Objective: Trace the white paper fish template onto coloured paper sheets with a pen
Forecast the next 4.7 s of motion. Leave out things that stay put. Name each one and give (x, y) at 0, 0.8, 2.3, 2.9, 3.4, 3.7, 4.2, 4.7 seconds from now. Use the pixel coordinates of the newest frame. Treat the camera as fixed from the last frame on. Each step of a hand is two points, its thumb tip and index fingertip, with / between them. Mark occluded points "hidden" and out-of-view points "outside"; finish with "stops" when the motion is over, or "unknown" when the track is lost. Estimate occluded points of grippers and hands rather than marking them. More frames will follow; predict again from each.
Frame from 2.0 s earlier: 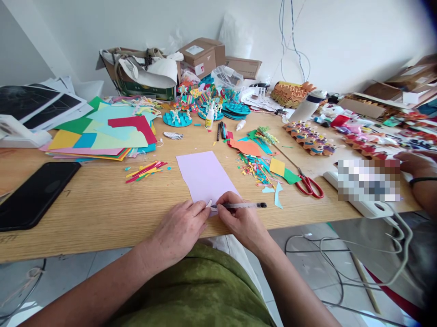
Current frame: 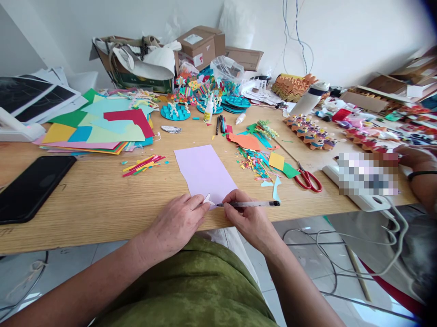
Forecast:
clear pen with black ends: (248, 204) (246, 203) (239, 199) (238, 199) (241, 201) (237, 202) (241, 201) (247, 201)
left hand: (204, 213)/(209, 209) (201, 212)/(210, 207) (198, 209)/(209, 204) stops
right hand: (226, 204)/(225, 209) (224, 204)/(223, 208) (218, 203)/(216, 206) (218, 202)/(216, 205) (219, 203)/(217, 207) (217, 204)/(214, 206) (221, 203)/(219, 208) (225, 203)/(224, 207)

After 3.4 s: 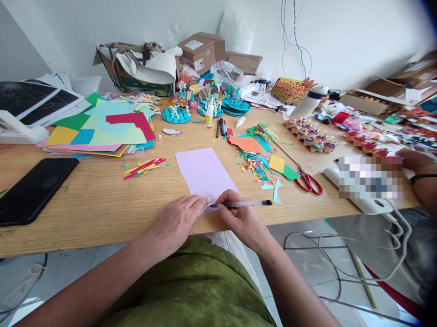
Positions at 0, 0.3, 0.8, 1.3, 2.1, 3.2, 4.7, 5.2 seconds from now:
clear pen with black ends: (242, 203) (238, 205) (242, 204) (247, 204) (238, 207) (241, 213) (236, 220) (237, 216)
right hand: (220, 206)/(218, 210) (218, 207)/(215, 209) (222, 206)/(220, 210) (226, 206)/(225, 210) (217, 207)/(214, 210) (217, 210)/(214, 213) (213, 215)/(211, 218) (214, 213)/(212, 215)

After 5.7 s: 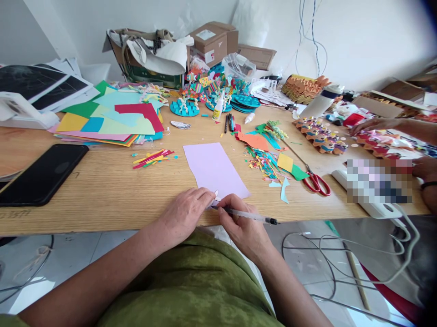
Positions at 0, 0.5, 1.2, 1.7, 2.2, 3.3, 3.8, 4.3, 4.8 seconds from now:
left hand: (209, 205)/(215, 202) (209, 206)/(215, 202) (209, 205)/(216, 201) (209, 205)/(215, 201) (209, 204)/(216, 201) (207, 205)/(216, 204) (206, 205)/(215, 204) (200, 204)/(214, 202) (202, 204)/(214, 202)

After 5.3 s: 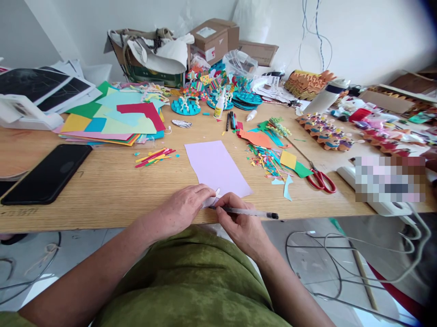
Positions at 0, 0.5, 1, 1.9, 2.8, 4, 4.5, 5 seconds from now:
clear pen with black ends: (244, 212) (247, 208) (249, 209) (248, 201) (251, 213) (240, 211) stops
left hand: (202, 202)/(216, 200) (198, 202)/(215, 201) (198, 202)/(216, 200) (198, 202)/(215, 200) (201, 202)/(216, 200) (212, 202)/(217, 201) (203, 203)/(216, 200) (206, 203)/(216, 200)
right hand: (219, 209)/(217, 212) (223, 206)/(221, 209) (224, 207)/(222, 210) (226, 200)/(225, 203) (222, 208)/(221, 212) (216, 209)/(213, 212) stops

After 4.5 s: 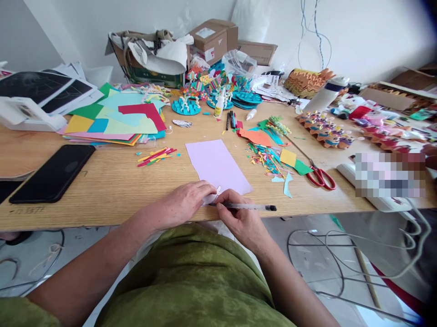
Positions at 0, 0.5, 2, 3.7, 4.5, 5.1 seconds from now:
clear pen with black ends: (242, 206) (242, 207) (237, 204) (223, 208) (262, 214) (237, 219)
right hand: (219, 206)/(216, 208) (218, 206)/(216, 209) (214, 206)/(212, 207) (204, 206)/(201, 209) (231, 206)/(228, 207) (212, 209)/(209, 208)

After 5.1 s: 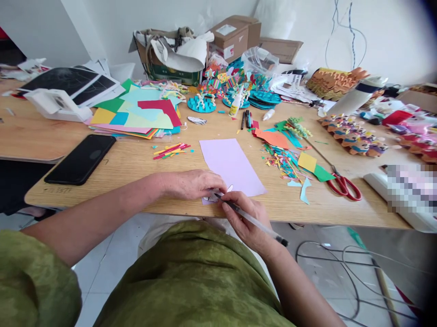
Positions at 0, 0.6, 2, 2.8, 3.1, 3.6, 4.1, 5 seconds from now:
clear pen with black ends: (250, 218) (245, 205) (239, 205) (239, 201) (238, 201) (238, 202) (241, 199) (237, 202)
left hand: (213, 193)/(224, 199) (211, 193)/(217, 199) (209, 194)/(227, 192) stops
right hand: (225, 206)/(222, 204) (219, 203)/(214, 203) (213, 201)/(210, 201) (214, 200)/(211, 200) (213, 200)/(210, 200) (212, 199)/(209, 200) (214, 199)/(213, 201) (212, 199)/(209, 200)

